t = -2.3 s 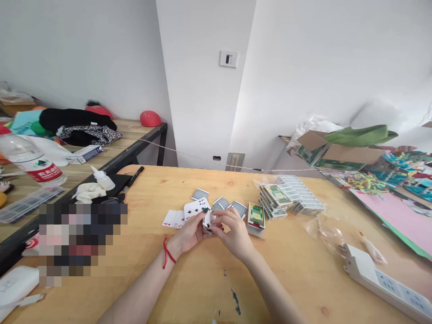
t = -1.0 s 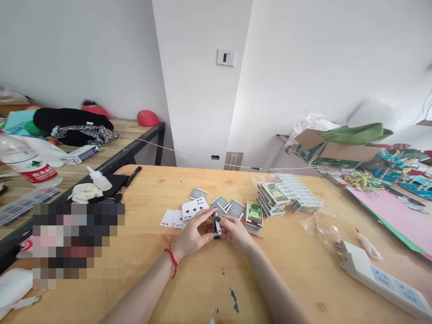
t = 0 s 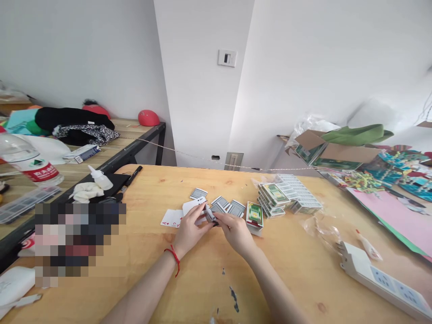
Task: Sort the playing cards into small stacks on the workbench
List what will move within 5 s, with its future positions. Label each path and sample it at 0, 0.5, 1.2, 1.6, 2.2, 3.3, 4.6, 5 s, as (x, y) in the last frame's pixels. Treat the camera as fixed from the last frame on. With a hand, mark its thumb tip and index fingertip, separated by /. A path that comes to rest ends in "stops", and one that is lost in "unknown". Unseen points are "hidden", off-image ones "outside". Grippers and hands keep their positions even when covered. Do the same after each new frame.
black-suit playing card: (210, 215) (211, 214) (212, 215) (209, 215) (210, 216) (214, 220) (221, 222) (220, 224)
left hand: (212, 223)/(209, 203) (213, 223)/(210, 204) (215, 225)/(212, 203) (207, 220)/(206, 201) (209, 222)/(210, 205) (215, 230)/(215, 208) (218, 228)/(213, 239) (219, 227)/(213, 238)
right hand: (220, 222)/(210, 216) (220, 221)/(211, 215) (221, 224)/(213, 218) (214, 220)/(210, 217) (213, 220)/(208, 221) (215, 226)/(208, 218) (229, 212)/(228, 220) (229, 214)/(227, 224)

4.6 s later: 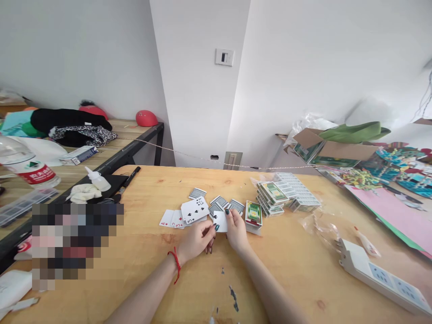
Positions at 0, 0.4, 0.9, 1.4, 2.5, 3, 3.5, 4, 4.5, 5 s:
black-suit playing card: (220, 221) (219, 224) (215, 230) (214, 229) (229, 209) stops
two of clubs card: hidden hidden hidden hidden (216, 212) (216, 214) (217, 221) (220, 210) (218, 217) (219, 224)
two of spades card: (192, 211) (192, 211) (192, 211) (192, 211) (192, 211) (192, 211) (192, 211) (190, 209) (197, 212) (213, 222)
left hand: (217, 228)/(212, 238) (218, 227)/(212, 238) (213, 220)/(211, 234) (211, 220)/(212, 232) (200, 215)/(201, 207) (197, 217)/(202, 210) (207, 226)/(218, 219) (194, 217)/(202, 210) (197, 220)/(205, 222) (205, 229)/(216, 237)
right hand: (228, 211)/(227, 220) (228, 213)/(227, 224) (221, 215)/(217, 226) (220, 216)/(222, 231) (221, 215)/(225, 226) (215, 219)/(220, 228) (220, 216)/(215, 222) (226, 213)/(225, 213) (221, 216)/(220, 213) (220, 217)/(218, 222)

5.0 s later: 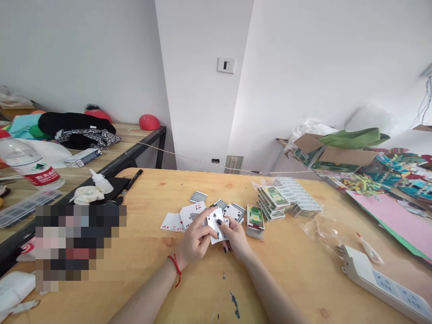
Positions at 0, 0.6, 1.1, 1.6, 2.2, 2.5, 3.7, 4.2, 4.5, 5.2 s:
left hand: (207, 233)/(217, 241) (203, 217)/(202, 215) (212, 224)/(212, 227) (210, 222)/(211, 220) (211, 224)/(213, 219) (212, 225)/(214, 220) (210, 223)/(211, 220) (210, 224)/(210, 224) (209, 223)/(206, 223) (207, 219)/(208, 221)

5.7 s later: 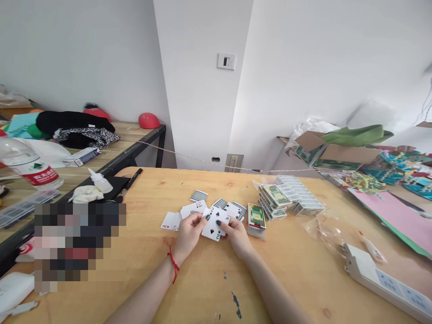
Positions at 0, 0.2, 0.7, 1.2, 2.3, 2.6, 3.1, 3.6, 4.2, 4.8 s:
left hand: (208, 219)/(211, 218) (208, 219)/(210, 220) (208, 219)/(208, 223) (208, 219)/(208, 224) (210, 226)/(216, 222) (210, 226)/(216, 223) (213, 227)/(218, 223) (215, 228)/(216, 224) (214, 222)/(216, 223) (212, 221)/(210, 227)
right hand: (220, 223)/(216, 223) (220, 223)/(216, 224) (220, 223)/(216, 226) (220, 223)/(217, 225) (221, 227)/(220, 230) (221, 228)/(219, 229) (221, 229)/(218, 230) (220, 228)/(220, 233) (222, 225)/(219, 227) (220, 228)/(219, 231)

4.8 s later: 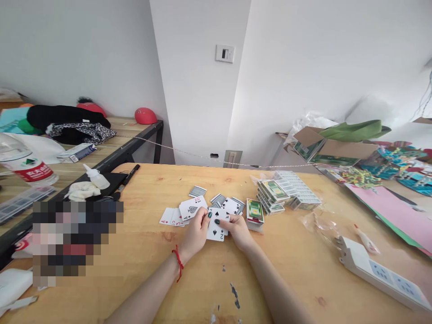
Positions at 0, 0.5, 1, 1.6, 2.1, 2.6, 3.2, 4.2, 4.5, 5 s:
left hand: (210, 216)/(209, 222) (212, 216)/(211, 226) (213, 218)/(210, 228) (212, 218)/(211, 224) (213, 217)/(209, 225) (213, 216)/(209, 225) (214, 218)/(210, 232) (209, 214)/(211, 220) (209, 214)/(205, 223) (213, 219)/(208, 229)

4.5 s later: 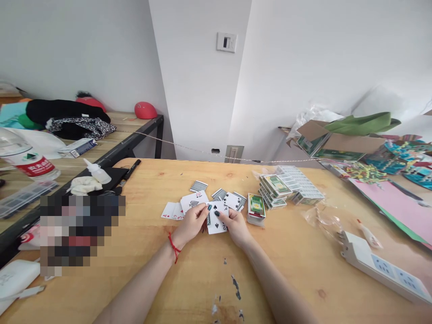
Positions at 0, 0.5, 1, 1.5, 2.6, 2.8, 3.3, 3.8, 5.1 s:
two of clubs card: (217, 216) (218, 213) (213, 203) (213, 201) (216, 197) (216, 196) (216, 195) (216, 195) (216, 205)
two of spades card: (217, 218) (216, 216) (218, 210) (218, 207) (219, 204) (219, 203) (219, 201) (219, 201) (215, 202)
left hand: (210, 208)/(206, 218) (214, 213)/(209, 223) (211, 209)/(207, 222) (209, 209)/(210, 213) (210, 211)/(210, 221) (209, 210)/(209, 220) (212, 213)/(209, 224) (212, 213)/(209, 224) (215, 220)/(221, 210)
right hand: (218, 213)/(216, 217) (218, 211)/(217, 214) (218, 211)/(216, 209) (217, 217)/(218, 207) (224, 208)/(222, 206) (221, 211)/(220, 209) (223, 208)/(221, 211) (226, 206)/(224, 210) (223, 208)/(225, 213)

